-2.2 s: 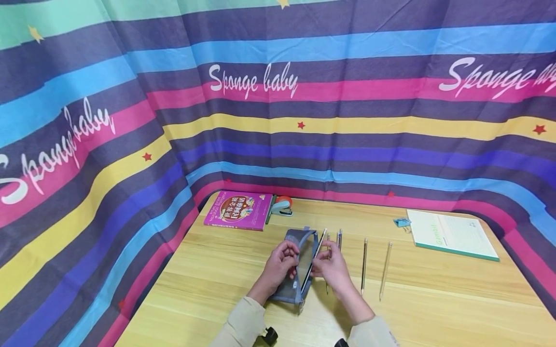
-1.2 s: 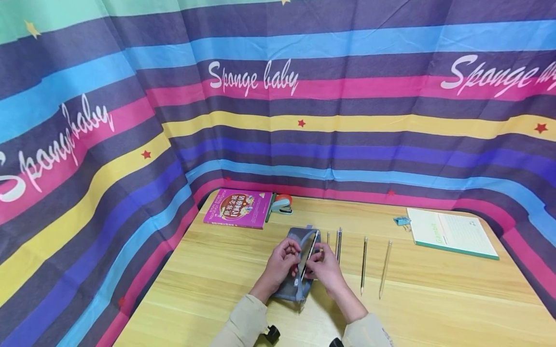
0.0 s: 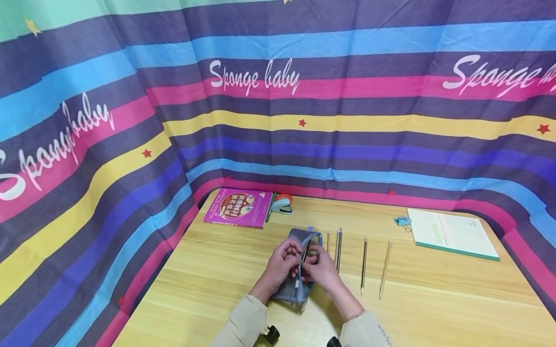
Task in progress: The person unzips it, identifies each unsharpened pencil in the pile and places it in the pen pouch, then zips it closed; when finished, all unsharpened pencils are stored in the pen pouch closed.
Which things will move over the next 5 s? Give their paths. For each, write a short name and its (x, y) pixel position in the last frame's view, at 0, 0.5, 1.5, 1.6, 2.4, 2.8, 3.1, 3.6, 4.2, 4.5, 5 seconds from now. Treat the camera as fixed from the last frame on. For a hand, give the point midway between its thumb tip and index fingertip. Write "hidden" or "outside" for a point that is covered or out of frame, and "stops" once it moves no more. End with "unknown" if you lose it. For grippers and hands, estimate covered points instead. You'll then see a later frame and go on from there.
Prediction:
gray mesh pen pouch: (297, 266) (297, 266) (296, 266) (296, 266) (296, 266) (295, 265) (297, 265) (297, 267) (299, 267) (301, 264) (303, 256)
left hand: (299, 259) (300, 259) (299, 259) (299, 259) (299, 258) (298, 257) (298, 258) (302, 263) (299, 294) (297, 298) (289, 288)
right hand: (303, 260) (304, 260) (308, 258) (309, 258) (320, 257) (322, 257) (321, 258) (316, 260) (316, 258) (317, 255) (319, 253)

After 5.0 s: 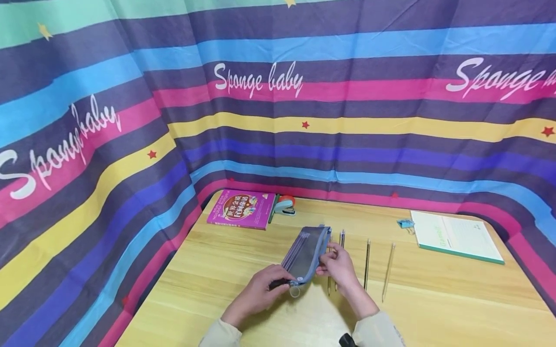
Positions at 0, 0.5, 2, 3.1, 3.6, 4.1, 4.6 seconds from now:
left hand: (292, 289) (286, 285) (281, 280) (284, 279) stops
right hand: (322, 255) (325, 256) (286, 288) (285, 284) (283, 283) (285, 280) (287, 275)

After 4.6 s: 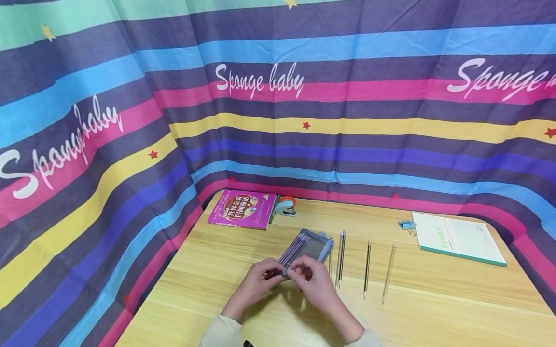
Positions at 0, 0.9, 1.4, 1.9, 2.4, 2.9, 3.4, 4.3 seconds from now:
gray mesh pen pouch: (304, 255) (302, 255) (301, 257) (298, 258) (294, 258) (292, 259) (285, 260) (280, 260)
left hand: (286, 280) (282, 282) (281, 286) (276, 286) (268, 285) (260, 285) (244, 279) (237, 277)
right hand: (287, 276) (290, 279) (294, 282) (298, 282) (302, 279) (308, 274) (320, 265) (324, 263)

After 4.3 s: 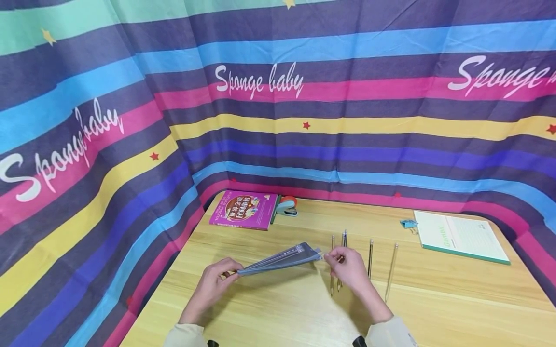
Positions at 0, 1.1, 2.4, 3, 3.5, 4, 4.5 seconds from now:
left hand: (239, 278) (239, 273) (242, 263) stops
right hand: (325, 263) (319, 260) (315, 269) (312, 272) stops

